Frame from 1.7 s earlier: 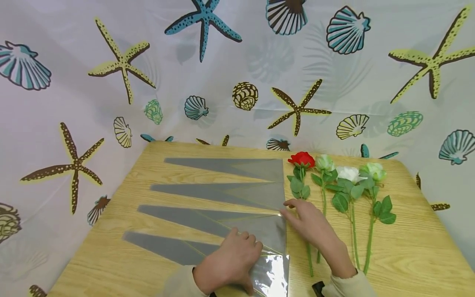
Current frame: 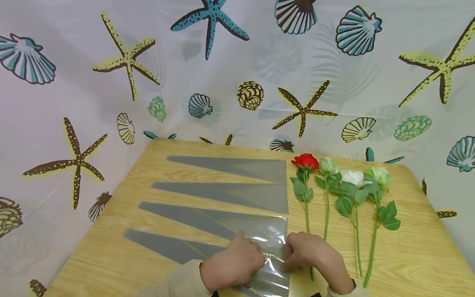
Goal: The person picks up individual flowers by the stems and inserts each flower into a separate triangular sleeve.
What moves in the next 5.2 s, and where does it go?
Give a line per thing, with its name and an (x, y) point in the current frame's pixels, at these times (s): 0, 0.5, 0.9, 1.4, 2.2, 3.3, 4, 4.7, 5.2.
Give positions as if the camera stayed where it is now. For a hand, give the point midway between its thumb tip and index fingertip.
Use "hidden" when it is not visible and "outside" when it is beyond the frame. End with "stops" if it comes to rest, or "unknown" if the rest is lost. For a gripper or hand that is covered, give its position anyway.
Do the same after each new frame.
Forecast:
gray translucent triangular flower sleeve: (212, 257) (212, 256) (213, 257) (226, 271) (237, 239) (238, 223) (243, 223) (240, 224) (237, 225)
left hand: (251, 274) (251, 271) (253, 269) (258, 263) (268, 217) (274, 196) (273, 201) (274, 202) (277, 200)
right hand: (287, 259) (286, 262) (286, 262) (280, 243) (287, 212) (295, 206) (300, 192) (289, 205) (281, 214)

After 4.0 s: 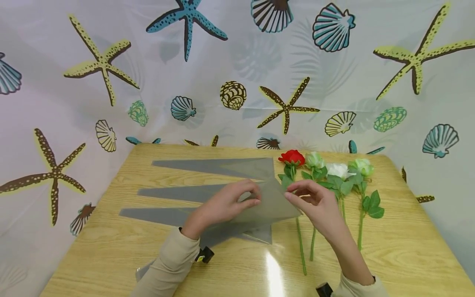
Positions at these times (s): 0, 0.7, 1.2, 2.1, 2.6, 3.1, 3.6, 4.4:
gray translucent triangular flower sleeve: (232, 224) (228, 225) (226, 226) (233, 212) (232, 211) (235, 212) stops
right hand: (286, 189) (276, 203) (269, 212) (281, 195) (289, 188) (290, 191) (296, 193) (298, 193)

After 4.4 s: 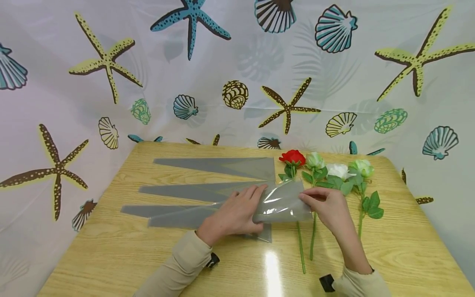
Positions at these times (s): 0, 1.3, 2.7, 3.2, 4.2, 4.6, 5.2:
gray translucent triangular flower sleeve: (239, 210) (237, 208) (239, 216) (235, 222) (237, 223) (239, 213) (245, 207)
right hand: (298, 192) (294, 194) (287, 192) (283, 194) (268, 212) (278, 205) (284, 201)

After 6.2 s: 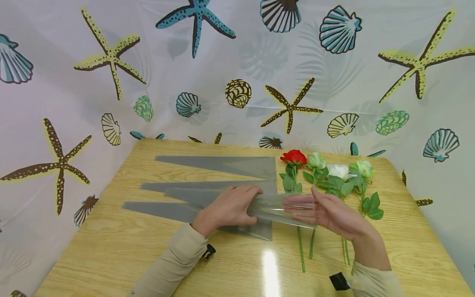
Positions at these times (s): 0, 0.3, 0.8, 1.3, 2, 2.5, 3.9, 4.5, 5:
gray translucent triangular flower sleeve: (246, 204) (246, 202) (241, 194) (235, 185) (233, 183) (234, 182) (231, 188) (225, 190) (225, 192)
red rose: (297, 195) (297, 195) (297, 195) (297, 195) (297, 195) (290, 197) (329, 157) (359, 156) (356, 163)
left hand: (260, 202) (257, 199) (252, 192) (243, 183) (241, 182) (240, 182) (238, 188) (232, 190) (234, 192)
right hand: (299, 194) (308, 191) (315, 191) (304, 183) (294, 179) (291, 178) (344, 140) (382, 143) (378, 152)

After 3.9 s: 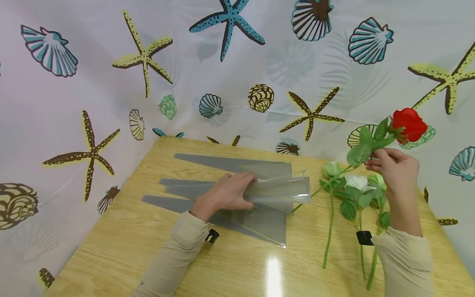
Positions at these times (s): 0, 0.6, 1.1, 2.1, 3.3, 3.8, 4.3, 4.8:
red rose: (354, 166) (386, 167) (383, 174) (345, 172) (306, 176) (303, 178) (300, 179) (298, 180)
right hand: (369, 150) (409, 155) (404, 164) (362, 166) (321, 173) unknown

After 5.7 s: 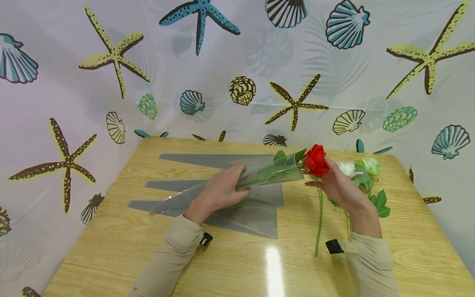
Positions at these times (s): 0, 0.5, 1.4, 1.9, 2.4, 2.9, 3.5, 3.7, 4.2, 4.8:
red rose: (270, 176) (267, 177) (265, 181) (265, 181) (264, 180) (263, 181) (263, 182) (262, 182) stops
right hand: (312, 156) (308, 159) (308, 169) (306, 166) (304, 167) (309, 163) (309, 163) (309, 165) (305, 167) (305, 169)

